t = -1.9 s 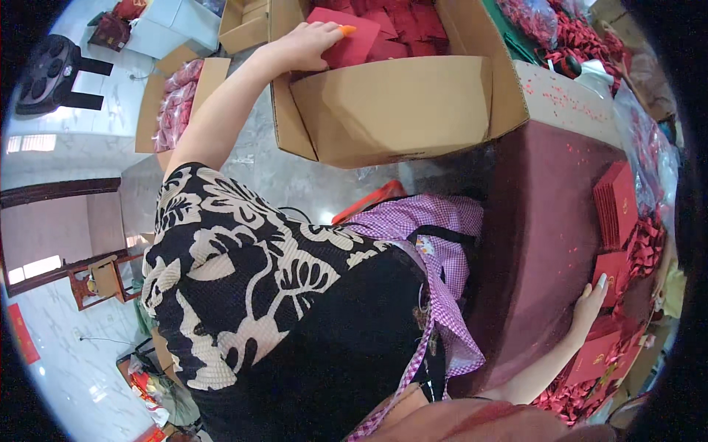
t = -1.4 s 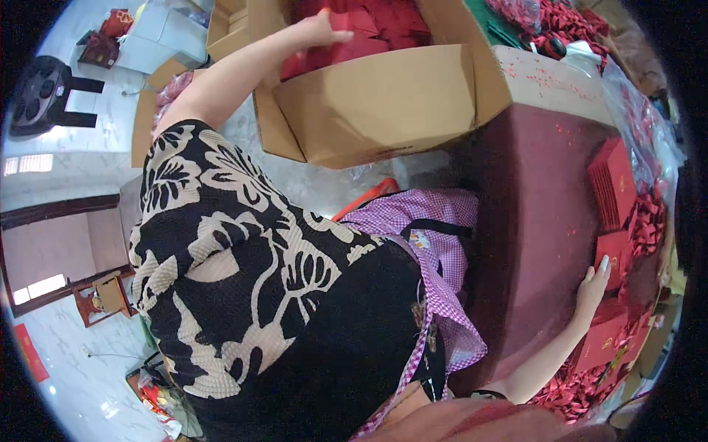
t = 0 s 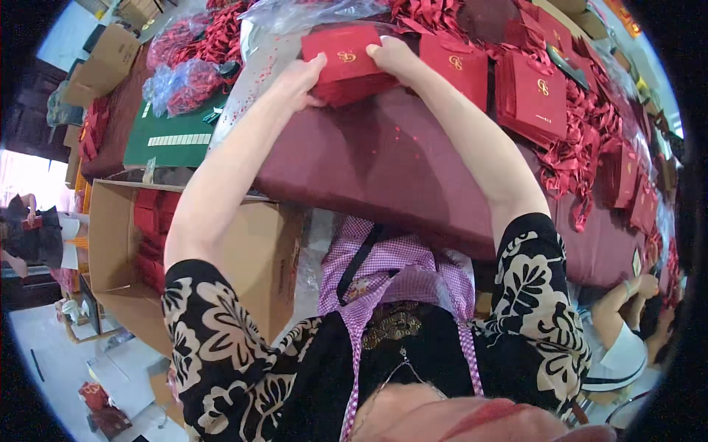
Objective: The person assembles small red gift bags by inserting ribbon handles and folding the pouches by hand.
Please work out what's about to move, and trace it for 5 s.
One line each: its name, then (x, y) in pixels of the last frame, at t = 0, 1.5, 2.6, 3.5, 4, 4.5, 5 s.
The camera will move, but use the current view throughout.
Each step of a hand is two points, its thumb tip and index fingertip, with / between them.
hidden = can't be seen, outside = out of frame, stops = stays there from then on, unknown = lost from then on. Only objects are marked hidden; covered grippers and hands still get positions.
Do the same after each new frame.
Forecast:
red gift bag with gold logo: hidden (433, 156) (423, 156) (437, 164) (439, 167) (438, 171) (440, 183)
thick stack of flat red gift bags: (347, 64) (350, 110) stops
left hand: (326, 57)/(326, 66) (401, 150)/(391, 141) (402, 151)/(383, 136) (415, 142)/(412, 127) (417, 145)/(411, 120) (423, 148)/(415, 133) (428, 152)/(426, 139)
right hand: (366, 45)/(375, 54) (433, 206)/(437, 181) (583, 170)/(580, 160) (470, 170)/(470, 163) (463, 177)/(466, 170) (461, 177)/(464, 170) (444, 154)/(446, 148)

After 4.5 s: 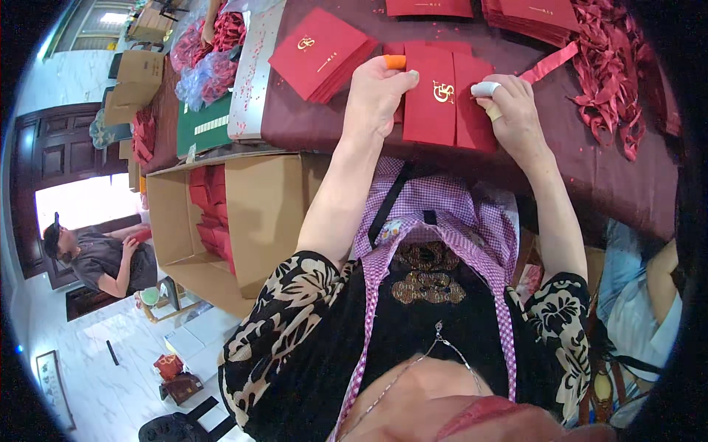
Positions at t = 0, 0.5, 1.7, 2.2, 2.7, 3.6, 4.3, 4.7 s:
red gift bag with gold logo: (449, 97) (447, 111) (474, 115) (472, 123) (474, 120) (472, 110) (468, 89) (468, 87)
red satin ribbon: (548, 64) (539, 73) (548, 66) (547, 64) (425, 55) (494, 71) (495, 58) (476, 52)
left hand: (419, 73)/(410, 59) (422, 75)/(420, 62) (439, 76)/(441, 60) (435, 69)/(440, 60) (382, 47)/(389, 48) (435, 95)/(420, 90) (423, 87)/(427, 81) (432, 94)/(437, 78)
right hand: (482, 101)/(482, 92) (442, 73)/(444, 67) (460, 71)/(461, 63) (464, 51)/(451, 36) (480, 58)/(478, 55) (543, 77)/(538, 66) (562, 107)/(550, 82) (497, 107)/(498, 95)

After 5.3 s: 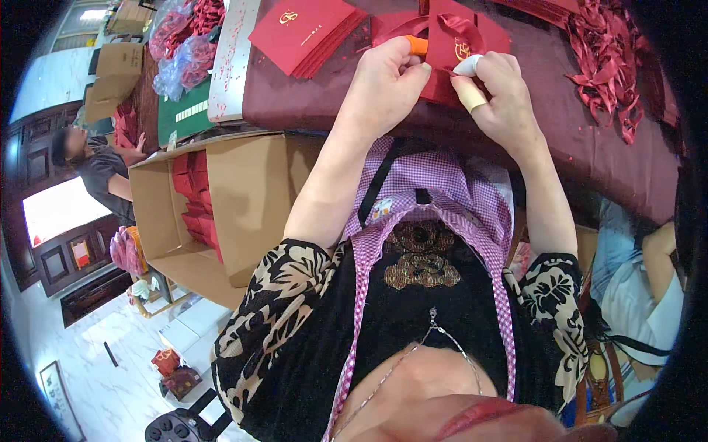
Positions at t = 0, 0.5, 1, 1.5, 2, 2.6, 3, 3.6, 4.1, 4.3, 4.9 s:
red gift bag with gold logo: (462, 50) (461, 39) (468, 32) (455, 29) (466, 111) (459, 145) (484, 133) (496, 113) (501, 100) (459, 117) (437, 128)
red satin ribbon: (462, 29) (459, 27) (460, 36) (463, 25) (432, 47) (392, 79) (453, 77) (477, 51) (495, 32) (455, 41) (427, 52)
left hand: (426, 70)/(433, 53) (429, 70)/(431, 58) (432, 72)/(433, 61) (431, 77)/(433, 65) (426, 92)/(428, 85) (340, 47)/(349, 37) unknown
right hand: (457, 78)/(462, 75) (452, 75)/(462, 80) (451, 82)/(460, 86) (459, 78)/(467, 82) (444, 100)/(435, 60) (452, 128)/(467, 117) (480, 99)/(495, 94) (541, 60)/(550, 62) (503, 56)/(511, 55) (475, 67)/(480, 68) (436, 63)/(445, 61)

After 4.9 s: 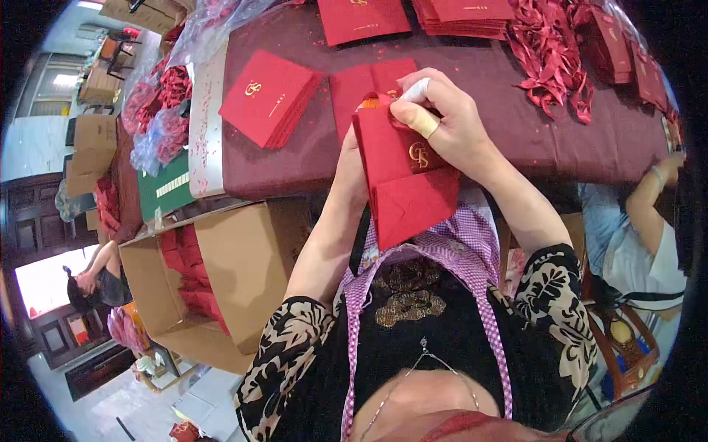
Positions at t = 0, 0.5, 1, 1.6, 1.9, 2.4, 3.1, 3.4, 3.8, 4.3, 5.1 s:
red gift bag with gold logo: (407, 171) (404, 183) (405, 133) (399, 119) (403, 124) (394, 139) (399, 144) (398, 147) (401, 146) (412, 162) (431, 152)
red satin ribbon: (385, 102) (418, 135) hidden hidden hidden hidden hidden hidden hidden hidden hidden
red satin ribbon: hidden hidden hidden hidden (510, 79) (500, 89) (501, 90) (500, 90) (499, 89) (499, 93) (508, 95)
left hand: (372, 114)/(393, 103) (382, 118)/(403, 115) (344, 104)/(356, 102) (351, 101)/(350, 98) (360, 100)/(357, 93) (372, 108)/(373, 94) (374, 113)/(378, 99) (371, 118)/(376, 109) (374, 118)/(378, 106) (380, 118)/(384, 108) (389, 116)/(388, 99)
right hand: (395, 112)/(403, 108) (390, 92)/(375, 80) (483, 65)/(478, 49) (498, 54)/(499, 41) (420, 93)/(421, 80) (405, 107)/(409, 98) (405, 107)/(408, 98) (406, 109)/(406, 99) (405, 110)/(406, 102) (408, 112)/(405, 107) (417, 113)/(420, 108)

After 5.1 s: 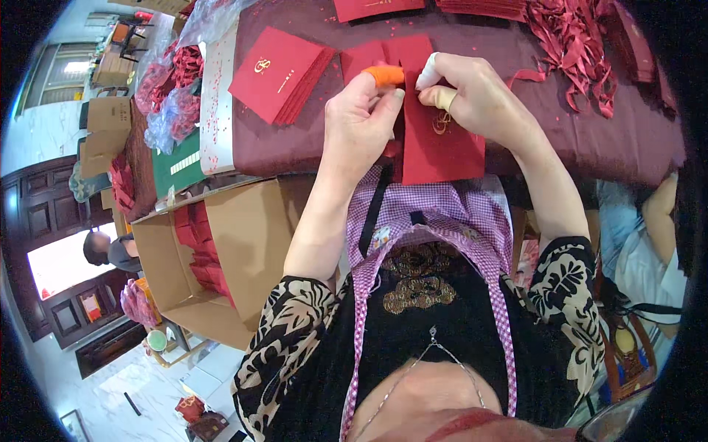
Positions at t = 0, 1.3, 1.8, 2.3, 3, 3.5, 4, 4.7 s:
red gift bag with gold logo: (442, 130) (451, 128) (441, 135) (441, 124) (431, 97) (435, 82) (430, 70) (429, 63)
red satin ribbon: hidden hidden hidden (421, 56) (366, 54) (367, 52) (380, 44) (379, 42)
red satin ribbon: (524, 76) (532, 82) (534, 91) (446, 80) (444, 80) (446, 75) (419, 53) (417, 48)
left hand: (399, 92)/(399, 75) (408, 99)/(407, 88) (407, 95)/(408, 86) (336, 69)/(331, 59) (387, 88)/(373, 84) (383, 78)/(378, 77) (392, 89)/(395, 78) (398, 96)/(399, 84)
right hand: (428, 90)/(431, 85) (428, 78)/(407, 59) (434, 81)/(419, 67) (457, 69)/(450, 62) (489, 139)/(476, 128) (481, 125)/(481, 115) (424, 98)/(425, 92) (424, 94)/(432, 94)

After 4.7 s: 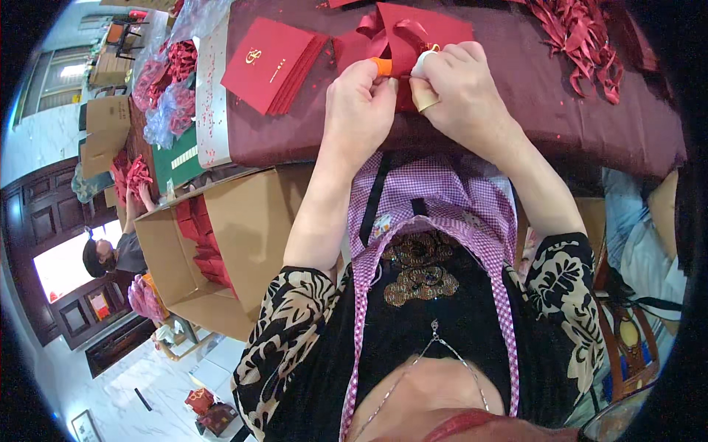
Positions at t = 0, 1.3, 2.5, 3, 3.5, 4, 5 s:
red gift bag with gold logo: (423, 46) (450, 87) (458, 147) (453, 131) (438, 13) outside hidden
red satin ribbon: (368, 27) (376, 40) (437, 97) hidden hidden hidden hidden
red satin ribbon: (409, 31) (443, 76) (399, 102) (423, 72) (420, 59) outside hidden
left hand: (392, 82)/(392, 69) (407, 104)/(408, 99) (339, 77)/(348, 68) (408, 87)/(391, 47) (313, 34)/(322, 27) (324, 75)/(323, 55) (391, 81)/(348, 61)
right hand: (418, 79)/(426, 78) (448, 46)/(451, 33) (471, 139)/(475, 128) (436, 60)/(432, 51) (505, 28)/(489, 0) unknown

